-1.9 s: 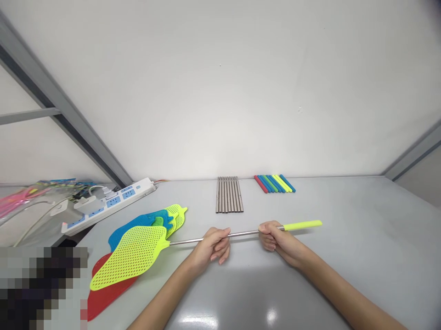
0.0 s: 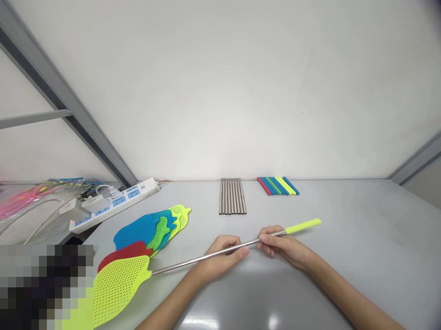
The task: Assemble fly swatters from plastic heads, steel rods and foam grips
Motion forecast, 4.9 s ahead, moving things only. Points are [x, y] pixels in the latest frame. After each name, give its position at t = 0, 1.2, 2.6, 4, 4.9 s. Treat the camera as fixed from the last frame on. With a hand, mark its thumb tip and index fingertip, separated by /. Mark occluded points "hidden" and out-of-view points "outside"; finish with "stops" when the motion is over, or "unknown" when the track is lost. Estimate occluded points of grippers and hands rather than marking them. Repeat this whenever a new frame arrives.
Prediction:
yellow-green fly swatter with telescopic steel rod: [212, 255] [203, 257] [201, 243] [205, 240] [203, 236]
left hand: [248, 249]/[234, 258] [248, 244]/[244, 272] [240, 233]/[227, 257] [240, 231]/[227, 252] [231, 227]/[217, 248]
right hand: [261, 236]/[261, 247] [255, 247]/[266, 262] [260, 233]/[268, 251] [263, 228]/[267, 235] [272, 221]/[278, 228]

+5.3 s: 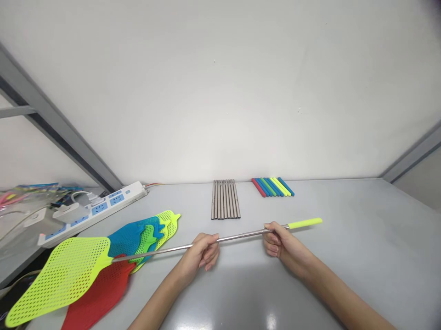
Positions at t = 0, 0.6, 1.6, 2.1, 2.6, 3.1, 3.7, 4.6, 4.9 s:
yellow-green fly swatter with telescopic steel rod: [193, 246] [192, 254] [196, 258] [196, 251] [203, 232] [201, 231] [201, 232] [192, 261] [183, 271]
left hand: [219, 236]/[204, 259] [221, 241]/[211, 271] [226, 244]/[214, 269] [223, 241]/[213, 270] [198, 222]/[189, 244] [198, 220]/[189, 245] [198, 220]/[194, 240] [236, 250]/[229, 268] [240, 255]/[238, 275]
right hand: [267, 226]/[279, 241] [266, 229]/[273, 254] [260, 235]/[274, 249] [260, 232]/[275, 246] [267, 223]/[280, 238] [275, 217]/[282, 237] [271, 222]/[271, 240] [255, 239]/[248, 264] [250, 246]/[249, 272]

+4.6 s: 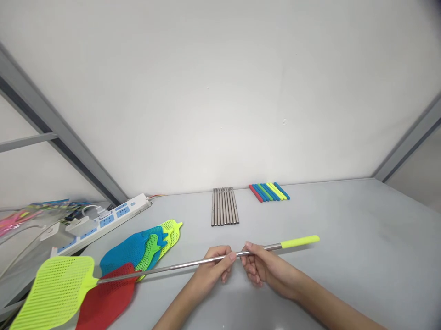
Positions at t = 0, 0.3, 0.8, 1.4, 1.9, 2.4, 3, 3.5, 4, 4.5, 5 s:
yellow-green fly swatter with telescopic steel rod: [194, 263] [187, 273] [188, 272] [186, 272] [187, 264] [186, 262] [185, 262] [185, 262] [185, 258] [185, 256] [189, 257]
left hand: [235, 252]/[229, 270] [239, 257]/[238, 277] [237, 253]/[230, 276] [238, 255]/[240, 279] [234, 256]/[239, 279] [235, 255]/[241, 277] [235, 252]/[235, 275] [232, 251]/[220, 273] [228, 248]/[217, 270] [226, 246]/[214, 268] [224, 246]/[213, 269]
right hand: [252, 240]/[247, 265] [247, 247]/[248, 272] [244, 253]/[256, 269] [245, 254]/[257, 271] [245, 251]/[253, 275] [245, 251]/[253, 275] [245, 252]/[257, 271] [248, 249]/[260, 263] [252, 244]/[264, 258] [254, 240]/[267, 253] [255, 239]/[269, 252]

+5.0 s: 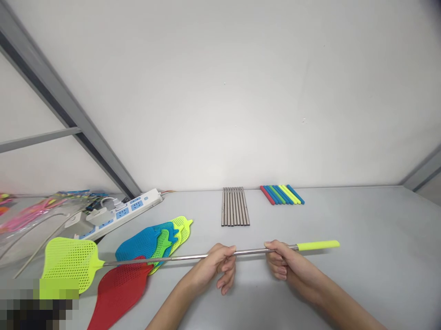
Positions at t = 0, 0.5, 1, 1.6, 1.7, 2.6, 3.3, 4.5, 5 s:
yellow-green fly swatter with telescopic steel rod: [200, 256] [195, 260] [194, 259] [195, 257] [194, 255] [194, 251] [196, 246] [199, 241] [198, 238]
left hand: [235, 247]/[223, 270] [236, 247]/[227, 272] [236, 248]/[225, 270] [232, 245]/[221, 268] [231, 245]/[220, 268] [226, 243]/[214, 264] [220, 240]/[207, 260] [210, 235]/[197, 254] [206, 233]/[192, 252]
right hand: [268, 243]/[282, 258] [270, 235]/[283, 256] [269, 238]/[283, 251] [273, 235]/[289, 248] [273, 235]/[289, 248] [277, 232]/[292, 246] [283, 227]/[299, 241] [294, 221]/[313, 233] [303, 216]/[321, 229]

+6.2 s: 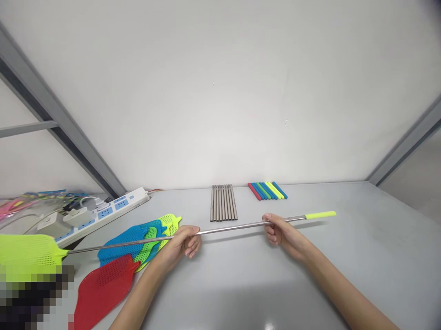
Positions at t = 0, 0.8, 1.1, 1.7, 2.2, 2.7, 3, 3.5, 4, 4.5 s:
yellow-green fly swatter with telescopic steel rod: [187, 235] [220, 229] [226, 226] [253, 236] [259, 249] [267, 241] [270, 245] stops
left hand: [200, 229]/[189, 246] [205, 224]/[215, 226] [200, 223]/[213, 224] [214, 231]/[226, 258] [219, 235]/[233, 267] [208, 233]/[218, 263] [211, 238]/[222, 266] [217, 242]/[229, 269] [223, 245]/[243, 253] [223, 243]/[244, 253]
right hand: [270, 215]/[267, 222] [258, 226]/[249, 224] [263, 222]/[254, 220] [259, 228]/[252, 237] [246, 241]/[239, 253] [256, 234]/[255, 257] [255, 235]/[256, 263] [254, 237]/[259, 263] [256, 236]/[264, 261] [255, 237]/[264, 262]

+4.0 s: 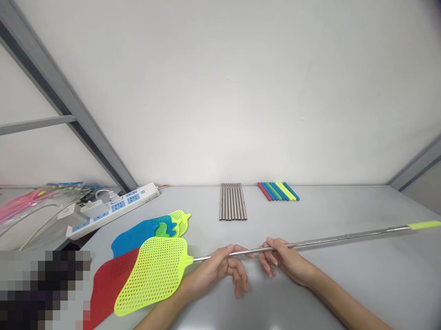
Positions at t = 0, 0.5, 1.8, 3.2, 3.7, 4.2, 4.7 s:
left hand: [234, 246]/[255, 255] [234, 244]/[256, 255] [238, 246]/[253, 262] [238, 243]/[262, 266] [237, 244]/[256, 267] [238, 244]/[252, 274] [235, 243]/[246, 275]
right hand: [268, 238]/[277, 265] [267, 239]/[276, 266] [265, 241]/[274, 268] [266, 238]/[265, 271] [265, 238]/[262, 272] [265, 238]/[259, 271] [265, 238]/[258, 270]

